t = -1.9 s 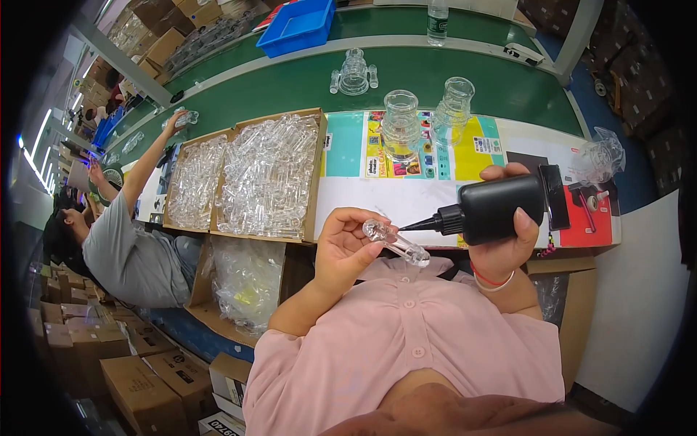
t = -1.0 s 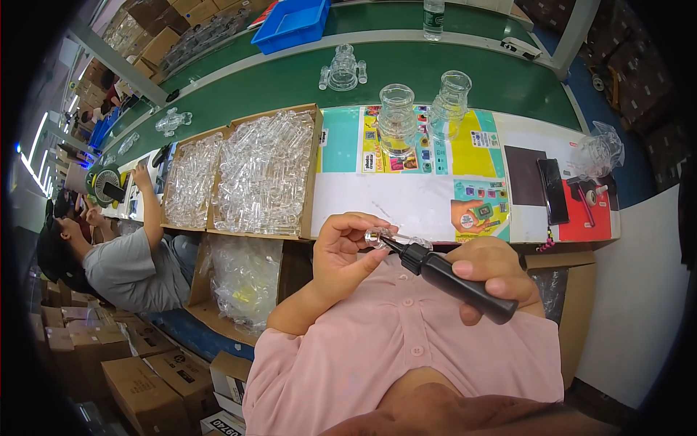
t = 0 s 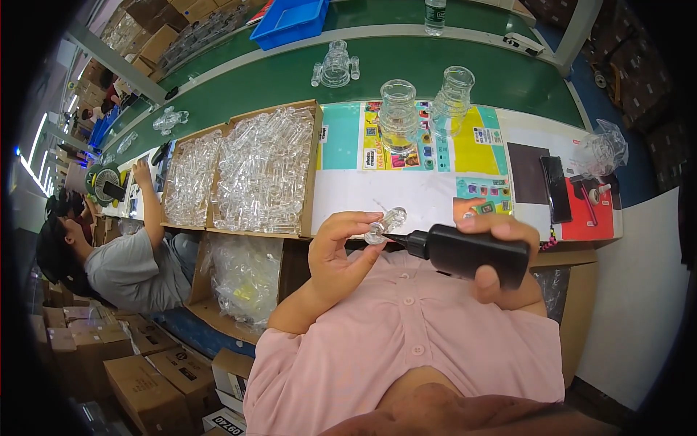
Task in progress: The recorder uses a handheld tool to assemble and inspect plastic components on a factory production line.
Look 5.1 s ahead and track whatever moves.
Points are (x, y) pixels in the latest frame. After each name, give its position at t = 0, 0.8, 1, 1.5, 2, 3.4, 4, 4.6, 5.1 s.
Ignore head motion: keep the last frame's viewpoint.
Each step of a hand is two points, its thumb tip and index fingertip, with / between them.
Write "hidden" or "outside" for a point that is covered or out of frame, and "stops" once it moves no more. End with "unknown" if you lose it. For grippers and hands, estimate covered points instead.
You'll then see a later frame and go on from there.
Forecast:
black glue bottle: (472, 254) (485, 178) (490, 179) (492, 181) (495, 180) (488, 229) (486, 252) (483, 290) (467, 300)
small clear plastic arm: (386, 225) (363, 138) (337, 140) stops
small clear plastic arm: hidden hidden hidden (274, 115) (386, 198) (411, 205) (399, 212) (382, 234) (380, 234)
left hand: (381, 245)/(367, 228) (370, 144)/(348, 125) (329, 139)/(315, 125) (275, 124)/(267, 117) (369, 205)/(364, 185) (398, 237)/(389, 213) (389, 238)/(388, 216) (392, 252)/(381, 210) (390, 254)/(374, 217)
right hand: (476, 276)/(498, 229) (503, 162)/(484, 152) (509, 164)/(490, 153) (511, 164)/(492, 153) (519, 168)/(501, 156) (511, 231)/(509, 184) (499, 261)/(514, 209) (467, 315)/(513, 278) (454, 330)/(495, 306)

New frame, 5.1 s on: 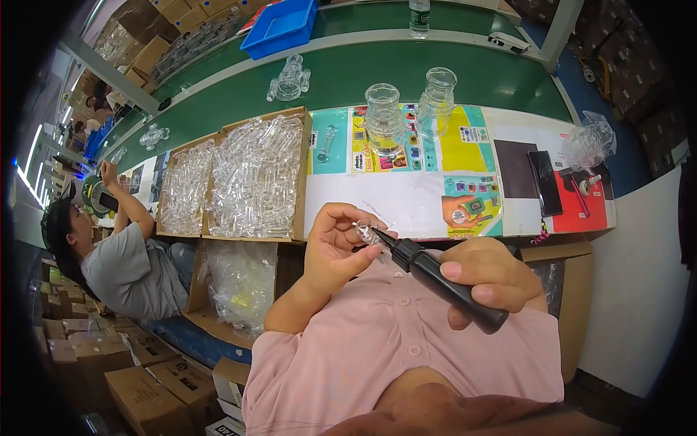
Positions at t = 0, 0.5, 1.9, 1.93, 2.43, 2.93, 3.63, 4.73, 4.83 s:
black glue bottle: (452, 288) (450, 278) (507, 132) stops
small clear plastic arm: (368, 231) (377, 228) (414, 195) (418, 195) (447, 182) (436, 204) hidden (374, 193) (371, 192)
clear plastic jar-shaped body: (383, 119) (383, 119) (383, 119) (383, 119) (385, 130) (392, 171) (414, 236) (316, 199) (319, 203)
left hand: (378, 251)/(361, 215) (374, 242)/(355, 218) (408, 184)/(411, 177) (413, 183)/(416, 178) (391, 156)/(370, 122) (398, 230)/(375, 166) (408, 274)/(416, 206) (365, 254)/(338, 189) (366, 254)/(339, 191)
right hand: (444, 320)/(480, 292) (444, 306)/(478, 275) (459, 169)/(461, 143) (450, 182)/(447, 154) (465, 167)/(456, 152) (446, 200)/(441, 175) (485, 206)/(450, 170) (387, 201)/(373, 177) (381, 201)/(370, 176)

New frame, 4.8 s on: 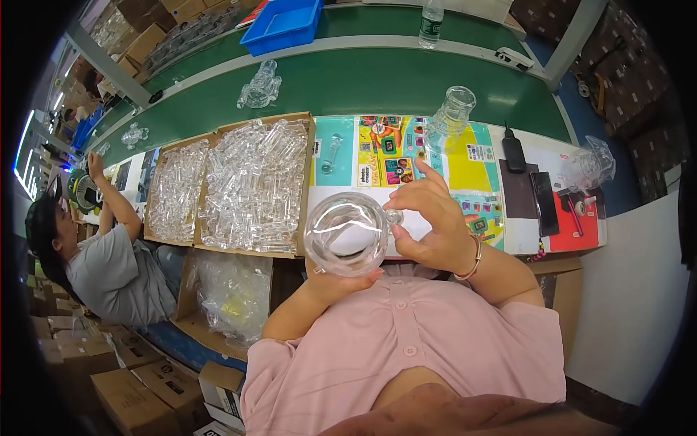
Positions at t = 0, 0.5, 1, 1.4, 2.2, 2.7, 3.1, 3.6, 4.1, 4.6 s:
small clear plastic arm: (331, 155) (331, 155) (338, 157) (381, 135) (426, 241) (426, 253) (448, 282) (442, 269) (390, 136) (394, 90)
small clear plastic arm: (393, 218) (281, 241) (294, 258) (303, 272) (349, 285) (351, 288) (370, 299) (384, 273) (343, 152) (352, 87)
clear plastic jar-shaped body: (346, 233) (292, 216) (286, 226) (300, 235) (369, 245) (377, 251) (409, 288) (413, 246) (360, 128) (374, 81)
left hand: (381, 278)/(355, 212) (287, 260)/(271, 204) (310, 239)/(290, 205) (330, 245)/(304, 208) (364, 264)/(349, 206) (380, 276)/(355, 215) (394, 312)/(394, 249) (413, 280)/(406, 224) (321, 236)/(293, 210) (214, 213)/(206, 206)
right hand: (401, 226)/(395, 202) (343, 260)/(322, 211) (335, 148)/(342, 131) (382, 161)/(372, 144) (431, 238)/(419, 200) (427, 257)/(425, 224) (479, 260)/(432, 207) (432, 220)/(403, 219) (399, 140)/(394, 146) (405, 119)/(405, 104)

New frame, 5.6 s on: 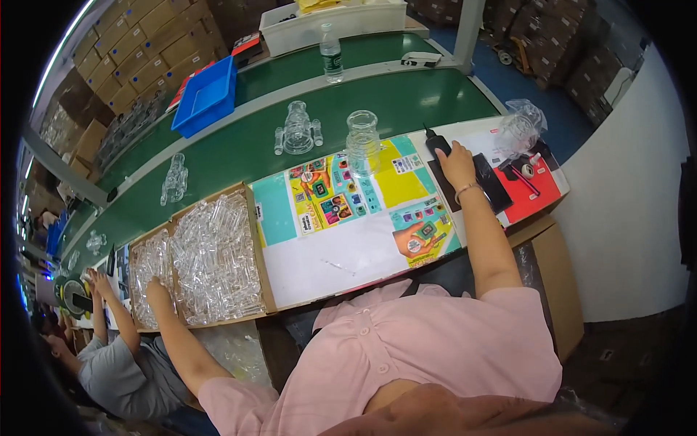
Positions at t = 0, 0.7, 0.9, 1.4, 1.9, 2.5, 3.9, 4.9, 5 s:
black glue bottle: (441, 149) (472, 163) (479, 170) (437, 217) (424, 250) (422, 261) (425, 315) (420, 284) (421, 279)
small clear plastic arm: hidden (298, 252) (320, 253) (348, 254) (351, 258) (347, 259) (356, 305) (337, 278) (337, 278)
left hand: (161, 281)/(157, 277) (277, 270)/(270, 253) (300, 274)/(290, 256) (341, 288)/(323, 273) (347, 295)/(331, 278) (344, 293)/(332, 282) (341, 302)/(324, 277) (339, 292)/(317, 277) (339, 292)/(318, 277)
right hand: (441, 153)/(455, 144) (475, 173)/(477, 158) (489, 181)/(487, 160) (463, 209)/(430, 190) (442, 254)/(426, 217) (433, 263)/(418, 235) (422, 331)/(429, 302) (418, 300)/(422, 265) (420, 294)/(423, 258)

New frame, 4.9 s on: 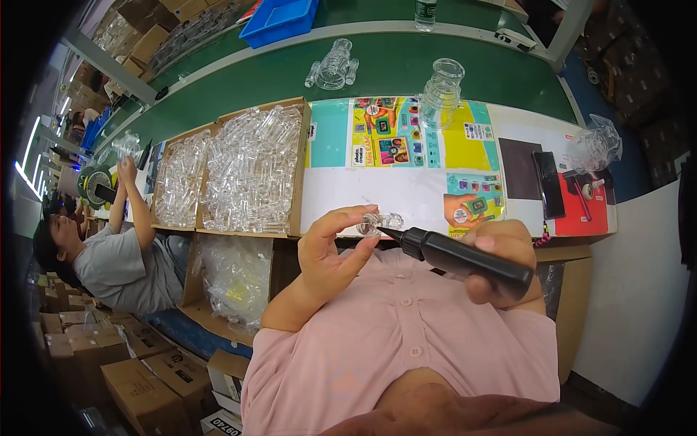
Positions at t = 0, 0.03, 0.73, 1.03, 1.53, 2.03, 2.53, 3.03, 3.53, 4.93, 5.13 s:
black glue bottle: (470, 262) (473, 257) (482, 176) (505, 186) (521, 193) (512, 189) (507, 197) (512, 192) (497, 270) (490, 292) (496, 300)
small clear plastic arm: (380, 223) (380, 222) (334, 136) (346, 131) (331, 144) stops
small clear plastic arm: hidden hidden hidden hidden hidden (265, 143) (369, 185) (421, 206) (422, 205) (419, 221) (420, 237)
left hand: (376, 239)/(359, 215) (376, 239)/(360, 215) (344, 137)/(333, 126) (355, 130)/(346, 119) (300, 155)/(289, 142) (274, 146)/(262, 138) (358, 192)/(354, 171) (411, 229)/(394, 204) (408, 239)/(389, 217) (411, 238)/(409, 213) (414, 250)/(410, 213)
right hand: (459, 279)/(481, 241) (463, 273)/(484, 234) (500, 168)/(487, 166) (524, 179)/(511, 177) (532, 184)/(524, 187) (527, 182)/(512, 180) (525, 185)/(513, 188) (541, 184)/(513, 181) (492, 288)/(514, 247) (475, 311)/(510, 281) (477, 323)/(510, 291)

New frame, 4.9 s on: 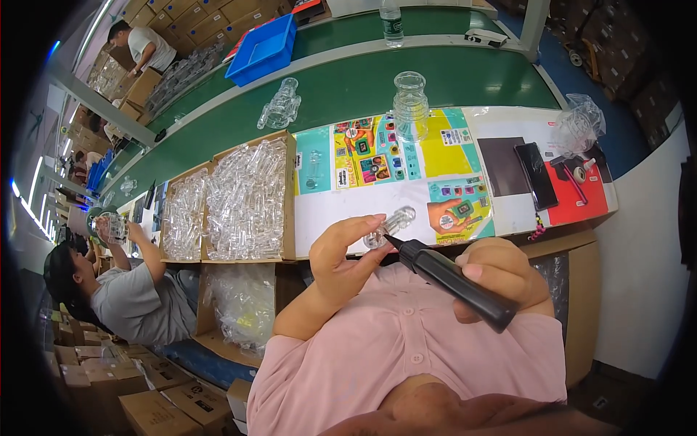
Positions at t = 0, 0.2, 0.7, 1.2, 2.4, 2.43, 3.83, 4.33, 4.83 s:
black glue bottle: (457, 284) (463, 291) (450, 299) (457, 275) (496, 123) stops
small clear plastic arm: (389, 227) (392, 242) (393, 242) (384, 228) (423, 184) (426, 184) (418, 207) hidden hidden
clear plastic jar-shaped body: (411, 106) (411, 106) (411, 106) (411, 106) (411, 106) (411, 106) (368, 179) (409, 287) (377, 199)
left hand: (386, 244)/(375, 220) (388, 256)/(378, 221) (384, 255)/(374, 221) (382, 246)/(368, 220) (419, 167)/(417, 154) (423, 167)/(422, 156) (388, 236)/(363, 175) (395, 307)/(412, 255) (396, 259)/(370, 195)
right hand: (445, 305)/(470, 269) (449, 317)/(471, 279) (452, 297)/(459, 291) (449, 290)/(472, 259) (453, 157)/(452, 137) (447, 167)/(444, 146) (418, 208)/(421, 182) (440, 245)/(406, 233) (393, 177)/(388, 156)

